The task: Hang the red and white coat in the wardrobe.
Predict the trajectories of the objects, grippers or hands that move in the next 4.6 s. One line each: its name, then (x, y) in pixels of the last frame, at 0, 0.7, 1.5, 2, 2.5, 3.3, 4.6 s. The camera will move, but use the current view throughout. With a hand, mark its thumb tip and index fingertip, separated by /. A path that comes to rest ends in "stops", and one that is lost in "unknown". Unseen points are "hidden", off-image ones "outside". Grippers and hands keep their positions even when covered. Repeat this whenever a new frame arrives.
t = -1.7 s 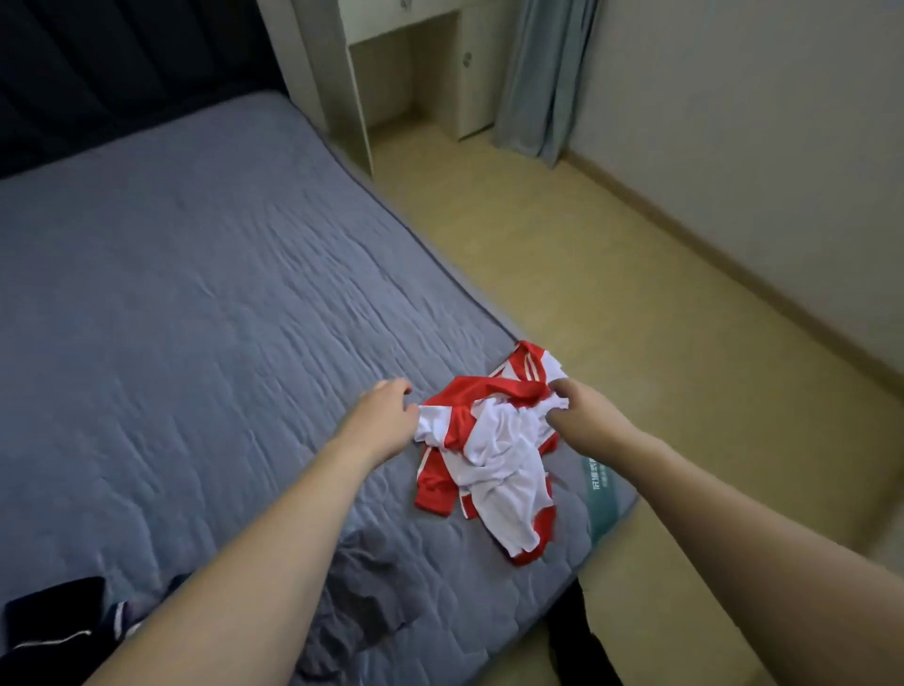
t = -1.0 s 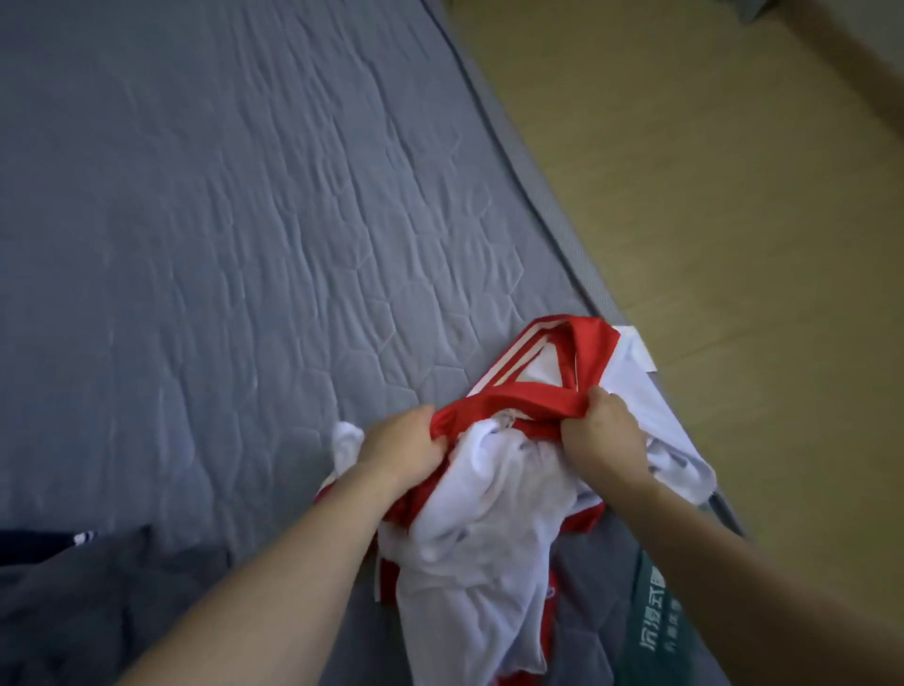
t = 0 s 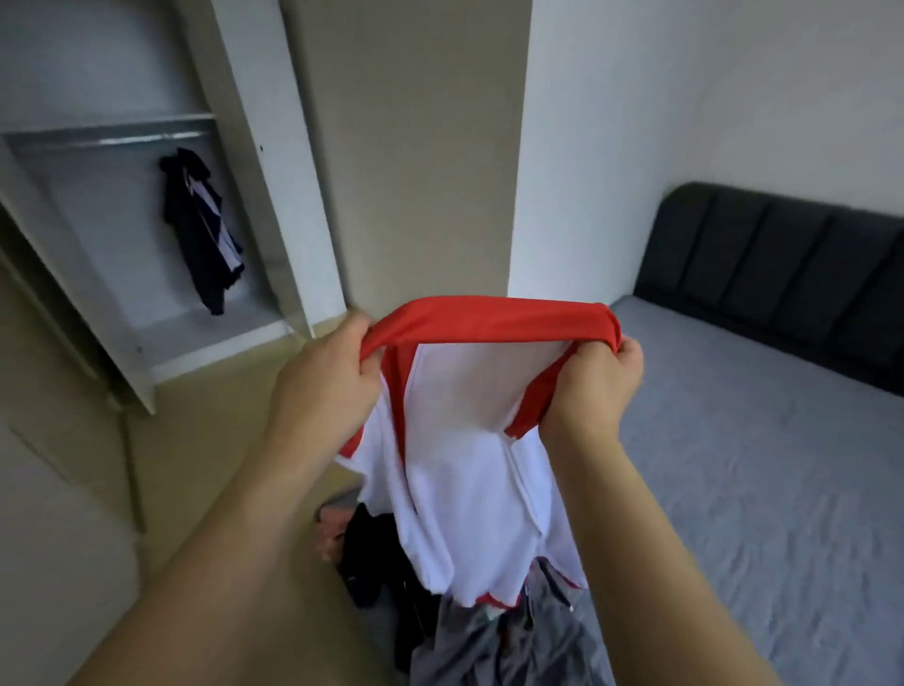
red and white coat: (466, 446) (192, 277) (124, 206) (131, 195) (115, 173) (92, 165) (139, 200)
left hand: (377, 344)/(371, 343) (119, 193)/(121, 179) (73, 163)/(75, 168) (88, 178)/(89, 174) (58, 173)/(49, 174) (28, 181)/(26, 185) (68, 132)/(68, 138)
right hand: (584, 351)/(583, 332) (259, 181)/(243, 171) (152, 138)/(138, 136) (129, 135)/(123, 138) (103, 131)/(99, 132) (88, 145)/(88, 146) (117, 160)/(116, 165)

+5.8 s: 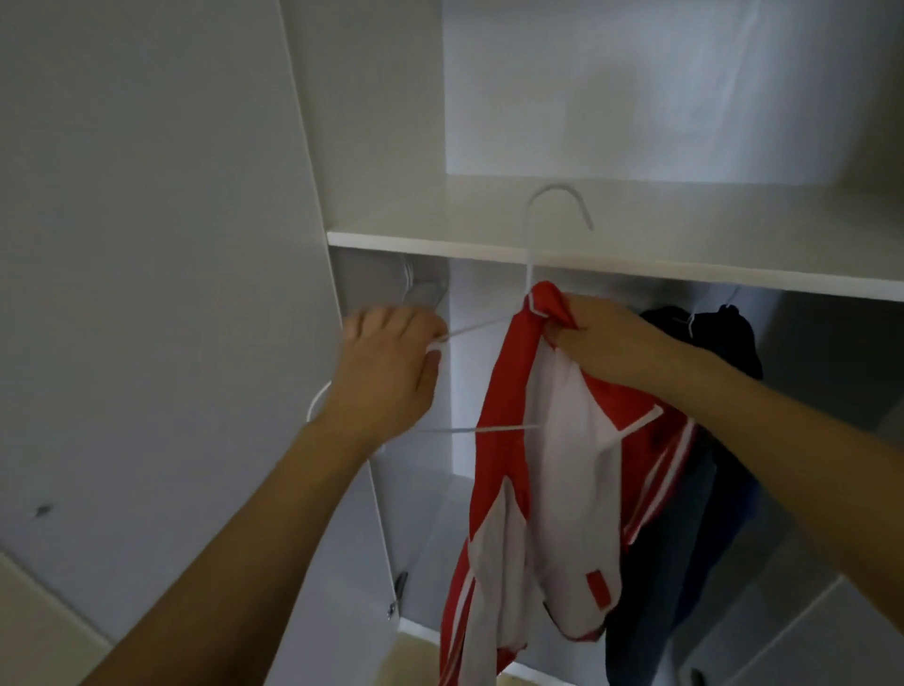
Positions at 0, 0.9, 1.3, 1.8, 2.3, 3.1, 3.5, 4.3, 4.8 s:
red and white coat: (558, 467) (618, 481) (629, 482) (578, 450) (615, 431) (601, 568) (593, 579) (624, 533) (620, 545)
white wire hanger: (511, 337) (692, 362) (670, 312) (619, 271) (688, 256) (676, 451) (602, 494) (714, 451) (696, 478)
left hand: (431, 342)/(429, 338) (460, 291)/(472, 303) (629, 276)/(624, 272) (582, 471)/(549, 428) (579, 478)/(570, 463) (563, 434)/(584, 439) (593, 469)/(608, 474) (484, 492)/(478, 495) (627, 418)/(622, 428)
right hand: (543, 323)/(532, 322) (702, 334)/(719, 370) (635, 354)/(636, 287) (614, 294)/(614, 272) (681, 277)/(717, 260) (666, 453)/(657, 462) (581, 546)/(581, 491) (707, 480)/(689, 467) (612, 562)/(668, 470)

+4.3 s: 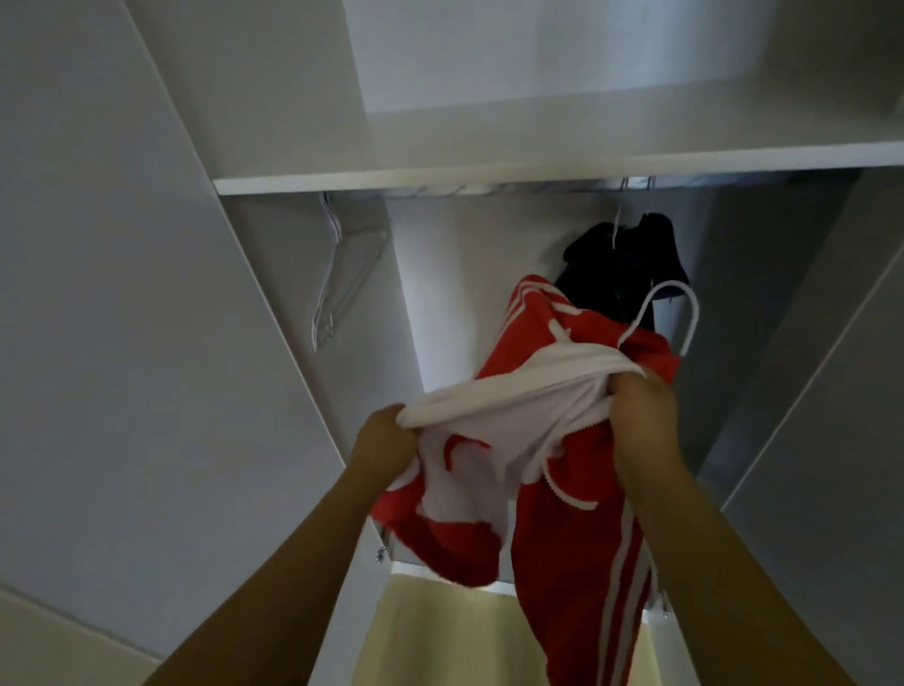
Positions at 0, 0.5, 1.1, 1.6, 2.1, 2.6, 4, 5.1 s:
red and white coat: (544, 438) (527, 446) (569, 464) (592, 461) (620, 476) (621, 458) (608, 505) (639, 525)
white wire hanger: (619, 348) (593, 373) (651, 371) (645, 383) (668, 361) (701, 340) (674, 384) (707, 404)
left hand: (415, 422)/(412, 426) (528, 326)/(526, 337) (504, 406)/(508, 394) (478, 371)/(481, 356) (578, 545)/(577, 515) (458, 491)/(468, 486) (594, 439)/(598, 410) (575, 429)/(567, 440)
right hand: (612, 377)/(598, 368) (520, 462)/(568, 370) (633, 398)/(623, 388) (628, 422)/(616, 401) (650, 413)/(634, 376) (683, 405)/(664, 365) (593, 447)/(601, 420) (660, 450)/(652, 434)

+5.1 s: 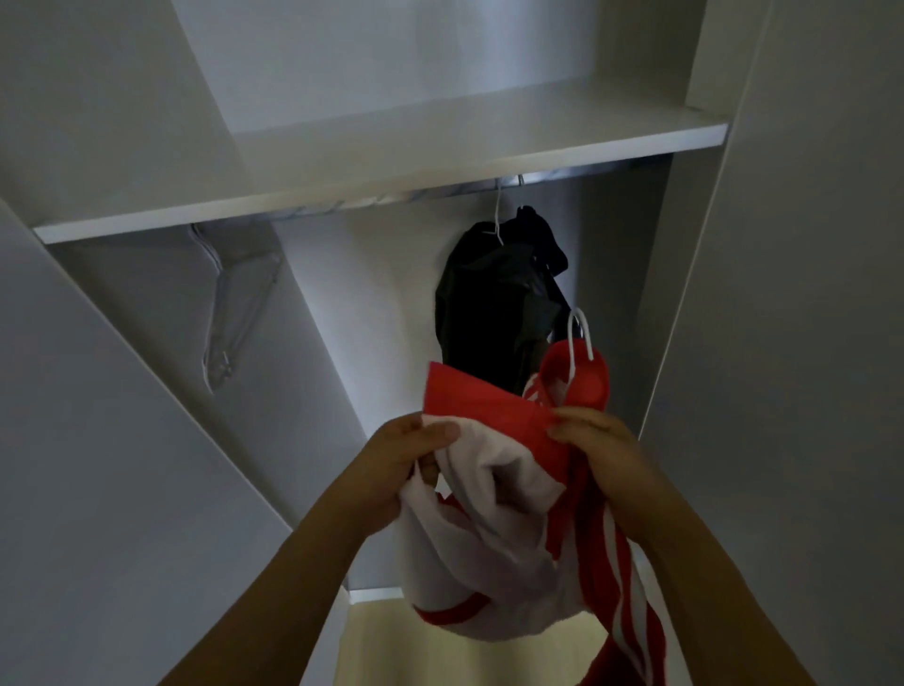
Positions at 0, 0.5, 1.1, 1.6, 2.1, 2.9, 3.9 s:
red and white coat: (530, 502) (517, 530) (517, 527) (512, 533) (513, 550) (519, 547) (523, 546)
white wire hanger: (571, 379) (530, 391) (539, 404) (532, 400) (500, 410) (505, 412) (532, 399)
left hand: (461, 426)/(457, 438) (503, 461)/(503, 447) (440, 443)/(453, 448) (440, 435)/(438, 427) (473, 437)/(476, 435) (484, 452)/(489, 450) (508, 476)/(501, 465)
right hand: (541, 428)/(530, 416) (497, 427)/(487, 439) (535, 409)/(523, 421) (525, 422)/(510, 434) (500, 454)/(485, 459) (504, 450)/(490, 468) (511, 432)/(498, 444)

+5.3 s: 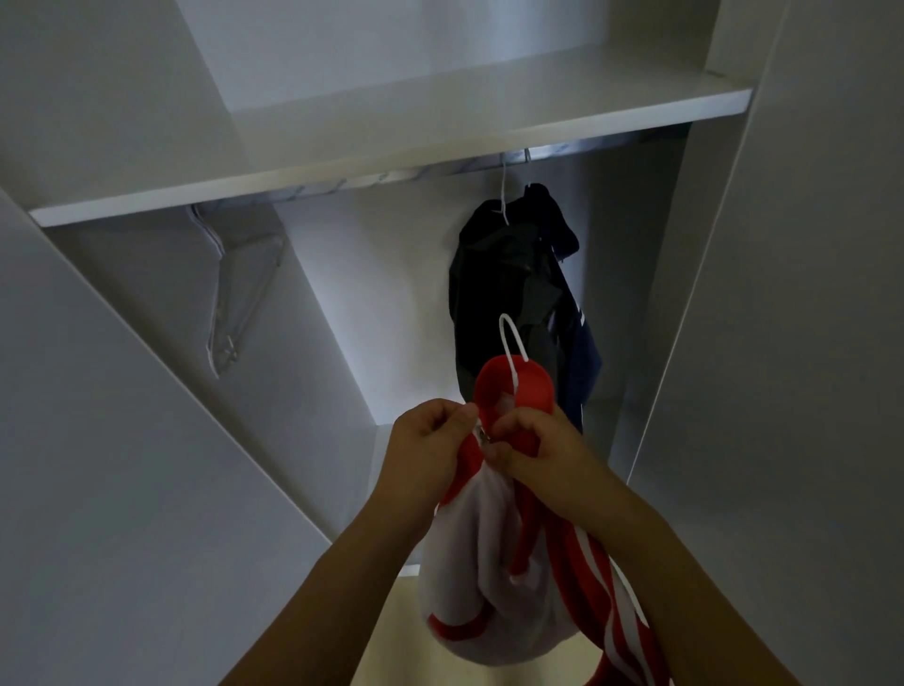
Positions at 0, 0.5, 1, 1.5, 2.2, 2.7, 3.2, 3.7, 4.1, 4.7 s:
red and white coat: (516, 530) (520, 513) (525, 516) (532, 506) (567, 524) (574, 493) (551, 487) (549, 484) (532, 488) (496, 498)
white wire hanger: (514, 389) (514, 379) (536, 377) (570, 381) (629, 374) (623, 356) (574, 352) (553, 352) (501, 359) (480, 355)
left hand: (469, 402)/(483, 417) (464, 394)/(481, 404) (442, 393)/(452, 403) (396, 390)/(395, 393) (424, 446)/(434, 451) (444, 459)/(431, 486) (449, 463)/(445, 479) (489, 451)/(481, 461) (424, 437)/(424, 398) (401, 391)/(413, 405)
right hand: (479, 446)/(486, 439) (486, 424)/(485, 442) (507, 416)/(506, 430) (546, 414)/(539, 428) (597, 410)/(590, 423) (590, 389)/(582, 398) (548, 391)/(542, 406) (528, 391)/(522, 408) (513, 432)/(526, 414) (511, 382)/(509, 368)

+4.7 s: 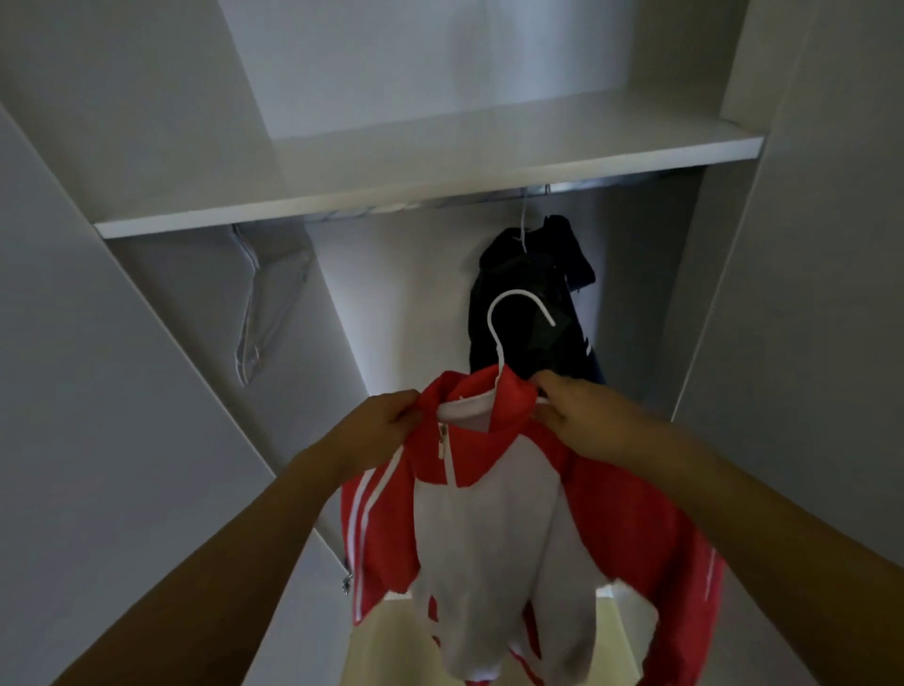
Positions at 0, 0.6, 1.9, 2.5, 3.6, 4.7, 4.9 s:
red and white coat: (508, 516) (455, 457) (484, 461) (495, 465) (494, 488) (379, 519) (379, 542)
white wire hanger: (499, 375) (474, 332) (496, 340) (507, 327) (482, 344) (351, 392) (354, 401)
left hand: (421, 406)/(431, 420) (351, 395)/(340, 351) (362, 364)/(360, 362) (351, 377)/(328, 380) (459, 398)/(457, 346) (245, 471)/(251, 415) (250, 490)/(258, 496)
right hand: (528, 403)/(526, 389) (516, 352)/(506, 365) (544, 342)/(529, 358) (560, 330)/(544, 349) (539, 328)/(530, 355) (388, 374)/(371, 389) (393, 378)/(416, 403)

